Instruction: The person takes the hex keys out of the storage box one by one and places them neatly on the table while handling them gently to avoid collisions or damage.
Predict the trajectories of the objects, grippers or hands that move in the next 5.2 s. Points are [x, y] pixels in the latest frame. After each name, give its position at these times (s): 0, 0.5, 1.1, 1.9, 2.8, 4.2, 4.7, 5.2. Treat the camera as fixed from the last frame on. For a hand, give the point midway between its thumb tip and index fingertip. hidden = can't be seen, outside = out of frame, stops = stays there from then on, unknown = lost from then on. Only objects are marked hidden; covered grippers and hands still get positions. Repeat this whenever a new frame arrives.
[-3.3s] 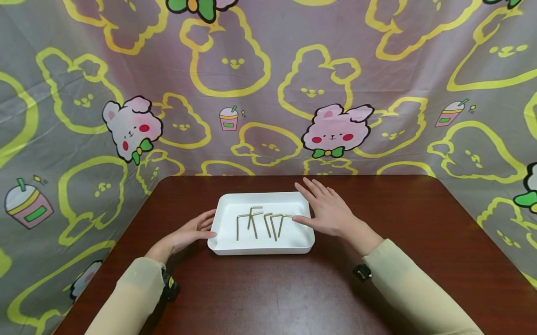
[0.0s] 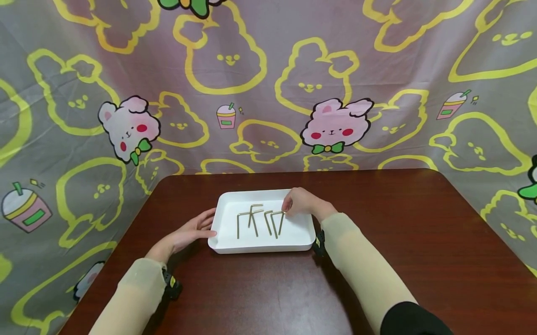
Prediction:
small gold hex key: [282, 221] [281, 222] [282, 223] [281, 221] [284, 209] [316, 201] [324, 206] [327, 211]
right hand: [284, 215] [286, 215] [286, 215] [287, 213] [291, 204] [322, 196] [330, 200] [333, 205]

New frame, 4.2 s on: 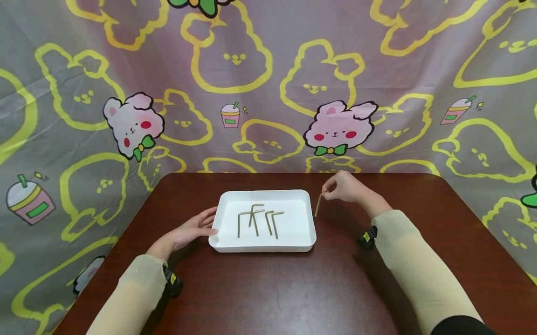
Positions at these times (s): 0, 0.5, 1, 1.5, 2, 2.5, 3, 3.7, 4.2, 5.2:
small gold hex key: [318, 203] [326, 208] [328, 213] [328, 219] [328, 221] [329, 221] [329, 221] [328, 220] [328, 220] hidden
right hand: [324, 197] [332, 202] [334, 207] [334, 213] [333, 215] [330, 213] [329, 212] [322, 199] [310, 190] [276, 194]

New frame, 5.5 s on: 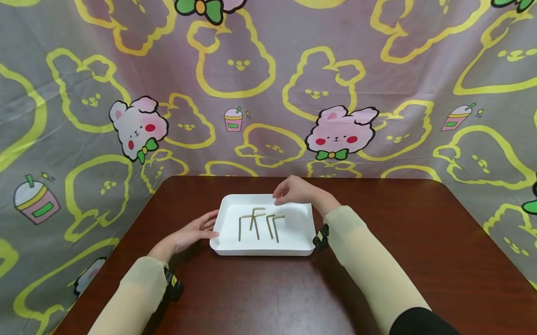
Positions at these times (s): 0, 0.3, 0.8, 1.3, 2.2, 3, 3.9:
right hand: [274, 203] [272, 206] [272, 214] [276, 221] [277, 222] [279, 221] [280, 210]

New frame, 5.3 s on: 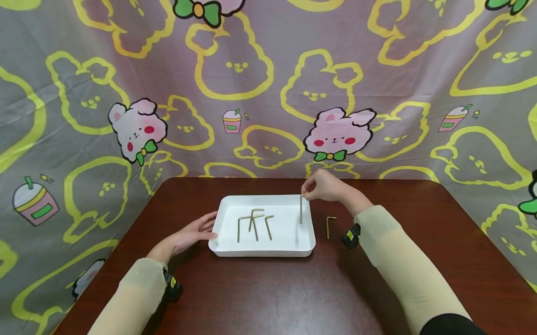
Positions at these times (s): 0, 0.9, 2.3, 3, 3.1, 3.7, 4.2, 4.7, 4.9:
gold hex key: [301, 207] [322, 205] [347, 217] [344, 229] stops
right hand: [305, 199] [326, 196] [352, 210] [348, 220] [347, 220] [344, 219] [344, 218] [342, 215] [339, 211]

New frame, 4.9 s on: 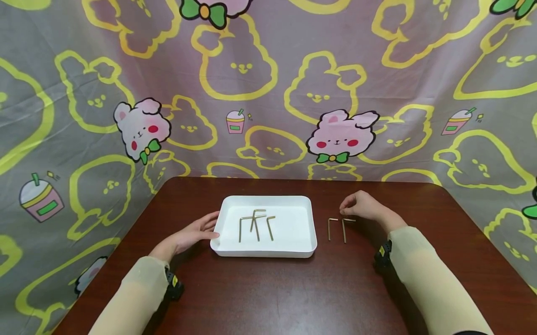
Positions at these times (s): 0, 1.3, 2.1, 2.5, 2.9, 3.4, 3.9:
right hand: [341, 213] [301, 193] [275, 201] [270, 208] [266, 212] [267, 216] [270, 218]

